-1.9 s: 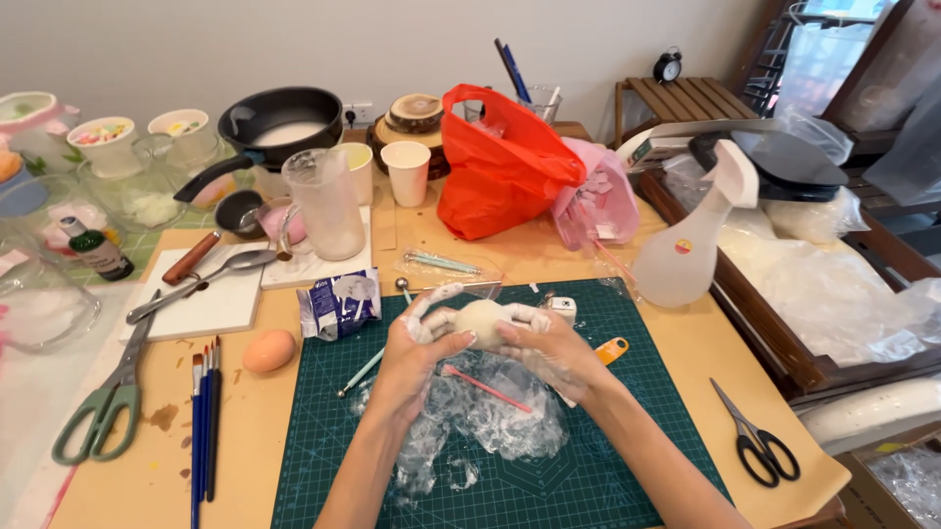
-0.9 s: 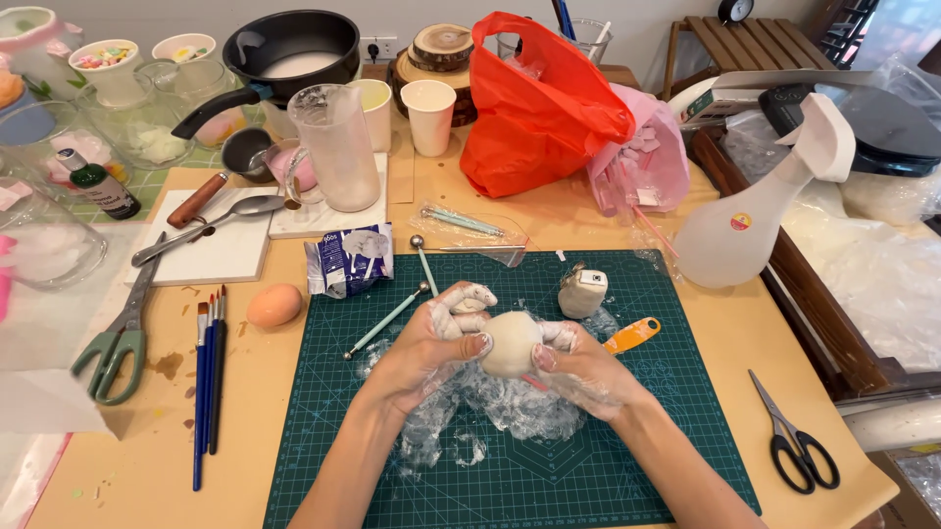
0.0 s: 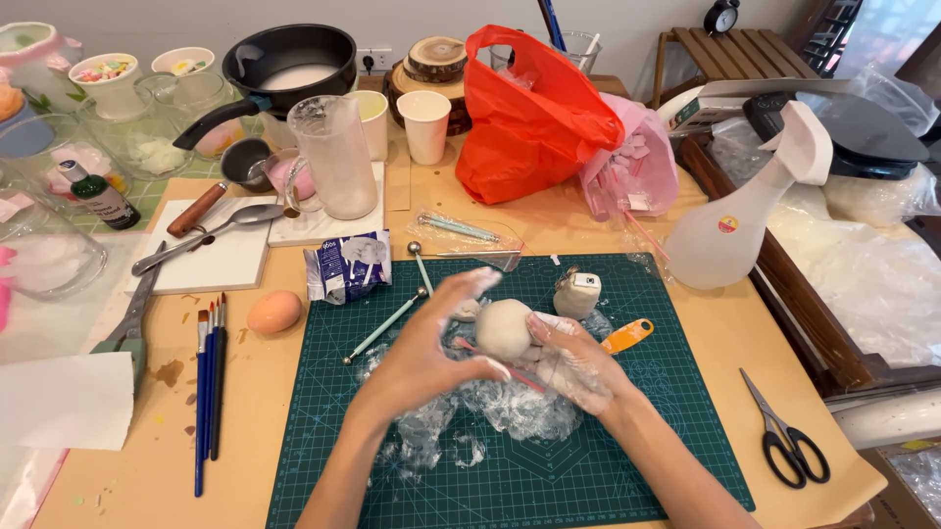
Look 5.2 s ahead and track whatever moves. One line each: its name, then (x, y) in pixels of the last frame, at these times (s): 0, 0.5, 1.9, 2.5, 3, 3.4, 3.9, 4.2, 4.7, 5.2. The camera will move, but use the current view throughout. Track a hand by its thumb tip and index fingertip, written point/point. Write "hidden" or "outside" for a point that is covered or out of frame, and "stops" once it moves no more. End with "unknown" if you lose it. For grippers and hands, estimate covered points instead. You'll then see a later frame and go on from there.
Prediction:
dome-shaped clay cap: (503, 329) (503, 321) (526, 337) (515, 327) (512, 322) (508, 323) (509, 324) (509, 324) (512, 328) (498, 322)
left hand: (505, 378)/(498, 274) (517, 350)/(506, 290) (518, 370)/(524, 348) (529, 359)/(517, 336) (519, 347)/(512, 329) (523, 352)/(514, 329) (523, 352)/(513, 335) (519, 349)/(510, 334) (500, 336)/(503, 331) (474, 313)/(489, 304)
right hand: (534, 316)/(500, 316) (541, 300)/(494, 313) (549, 304)/(512, 304) (550, 305)/(504, 300) (547, 304)/(503, 300) (544, 308)/(500, 299) (543, 314)/(510, 288) (542, 317)/(519, 286) (535, 311)/(503, 290) (532, 310)/(493, 311)

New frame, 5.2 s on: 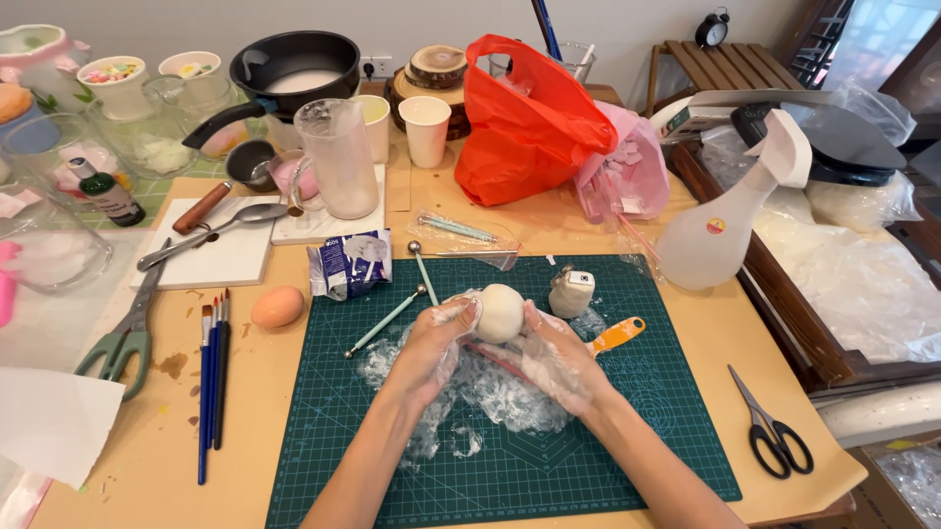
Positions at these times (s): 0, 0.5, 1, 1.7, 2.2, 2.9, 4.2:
dome-shaped clay cap: (498, 313) (499, 327) (497, 332) (500, 324) (501, 314) (502, 307) (533, 338)
left hand: (475, 304)/(490, 297) (482, 318)/(499, 313) (488, 334)/(502, 324) (480, 324)/(497, 320) (500, 353)/(478, 257) (501, 353)/(484, 261) (516, 364)/(519, 353)
right hand: (532, 301)/(493, 303) (529, 310)/(490, 316) (525, 313)/(488, 322) (528, 311)/(494, 313) (531, 304)/(498, 302) (540, 302)/(509, 296) (540, 310)/(524, 305)

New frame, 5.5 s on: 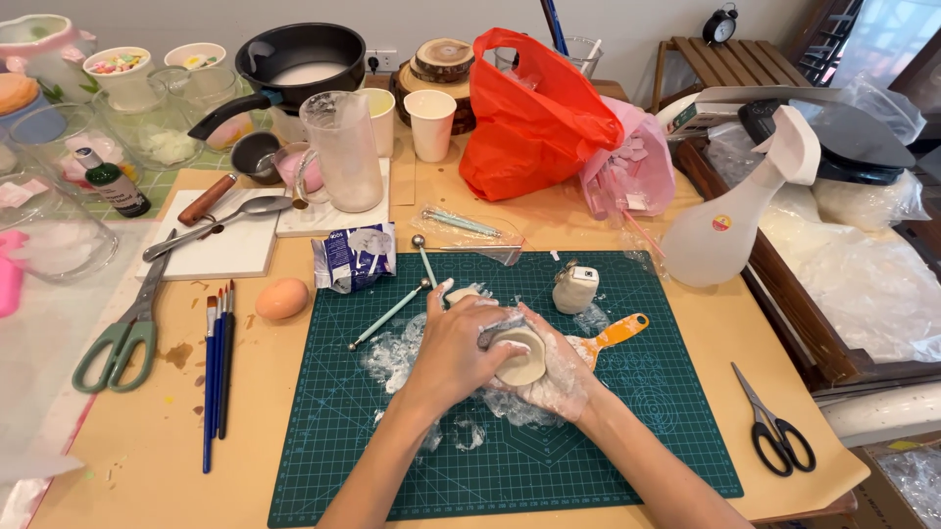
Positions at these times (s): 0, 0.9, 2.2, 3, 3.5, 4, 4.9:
dome-shaped clay cap: (518, 357) (516, 364) (589, 257) (586, 252) (571, 261) (570, 271) (589, 271)
left hand: (520, 350)/(509, 320) (520, 349)/(524, 335) (481, 288)/(486, 282) (553, 275)/(544, 267) (547, 266)/(554, 264) (549, 278)/(552, 270) (573, 289)/(561, 250)
right hand: (524, 306)/(489, 319) (521, 312)/(483, 328) (569, 258)/(576, 238) (571, 247)/(574, 233) (553, 271)/(561, 237) (555, 284)/(556, 244) (600, 302)/(595, 248)

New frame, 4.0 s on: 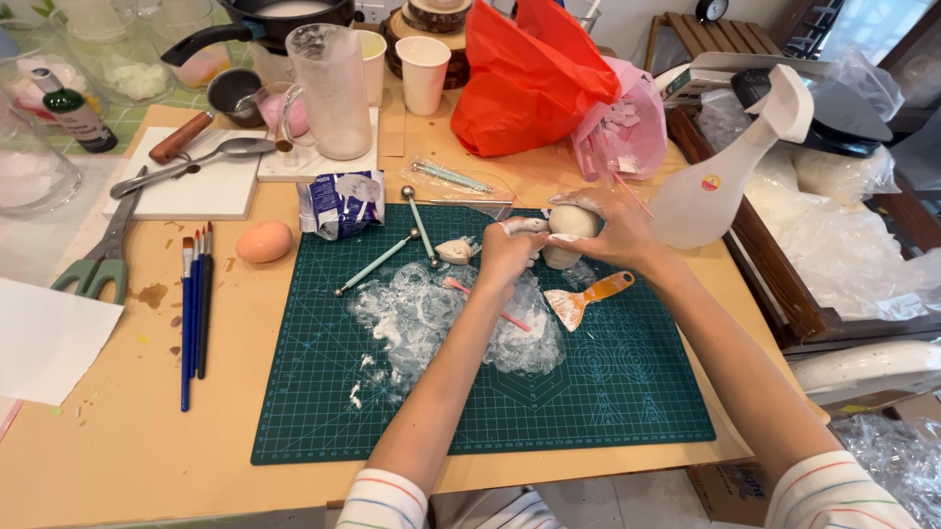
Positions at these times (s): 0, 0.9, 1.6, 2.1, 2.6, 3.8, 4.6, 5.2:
dome-shaped clay cap: (572, 223) (591, 227) (601, 230) (612, 226) (513, 222) (531, 216) stops
clay stem wrapped around a small white box: (560, 253) (560, 253) (560, 253) (567, 256) (572, 249) (563, 265) (577, 273) (571, 271)
left hand: (545, 236)/(548, 229) (570, 245)/(560, 207) (579, 233)/(573, 195) (606, 246)/(616, 199) (522, 217)/(515, 209) (578, 280)/(573, 236) (593, 288)/(573, 238) (582, 274)/(574, 239)
right hand: (554, 238)/(557, 198) (598, 257)/(595, 204) (600, 275)/(606, 205) (574, 282)/(617, 203) (566, 246)/(576, 236) (598, 228)/(575, 232) (590, 239)/(582, 244) (580, 259)/(575, 250)

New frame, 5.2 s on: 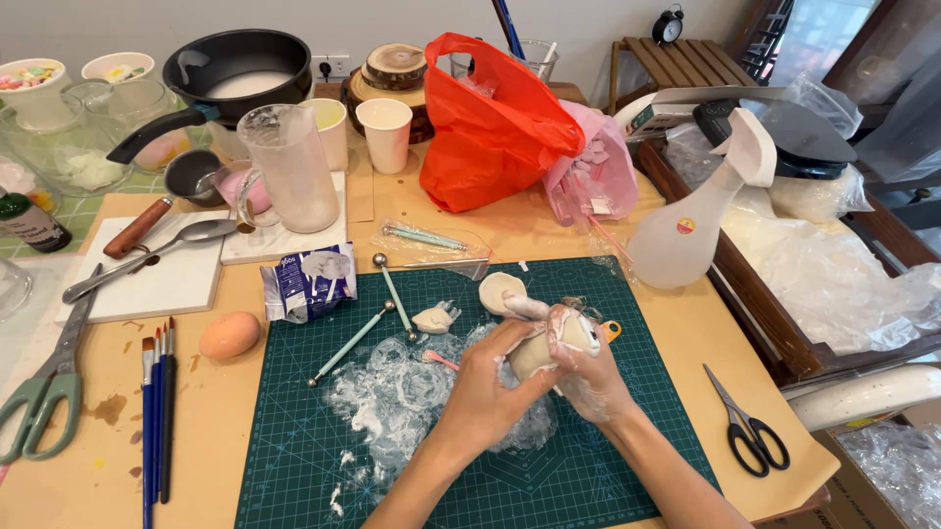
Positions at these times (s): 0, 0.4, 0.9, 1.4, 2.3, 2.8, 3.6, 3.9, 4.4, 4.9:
clay stem wrapped around a small white box: (551, 347) (579, 336) (562, 347) (559, 357) (529, 316) (525, 321) (539, 344) (530, 329) (553, 339) (555, 344)
left hand: (560, 372)/(548, 329) (542, 360)/(536, 340) (510, 343)/(544, 338) (518, 346)/(547, 343) (519, 340)/(511, 313) (515, 335)/(517, 319) (518, 343)/(529, 330) (518, 341)/(523, 318) (540, 344)/(548, 311) (544, 344)/(549, 326)
right hand: (556, 354)/(551, 337) (593, 307)/(590, 303) (545, 348)/(548, 331) (530, 364)/(522, 340) (540, 341)/(516, 309) (530, 329)/(518, 307) (579, 336)/(526, 304) (559, 339)/(534, 290) (566, 338)/(571, 310) (567, 345)/(567, 316)

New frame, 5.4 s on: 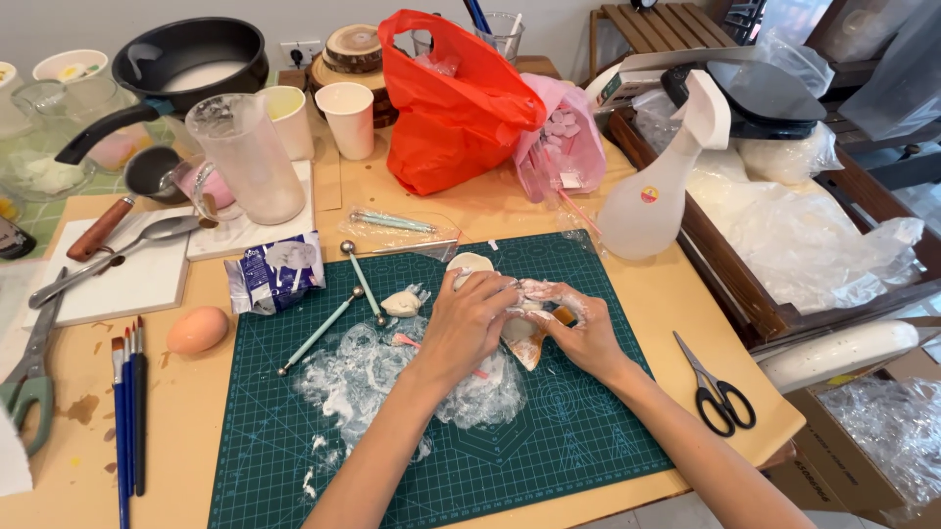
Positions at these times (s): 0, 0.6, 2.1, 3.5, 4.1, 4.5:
left hand: (507, 315)/(514, 300) (519, 308)/(509, 290) (526, 297)/(523, 265) (535, 308)/(524, 264) (519, 295)/(515, 263) (531, 290)/(525, 259)
right hand: (533, 316)/(533, 293) (530, 313)/(524, 292) (535, 305)/(522, 291) (544, 308)/(529, 290) (557, 287)/(535, 289) (548, 291)/(535, 290)

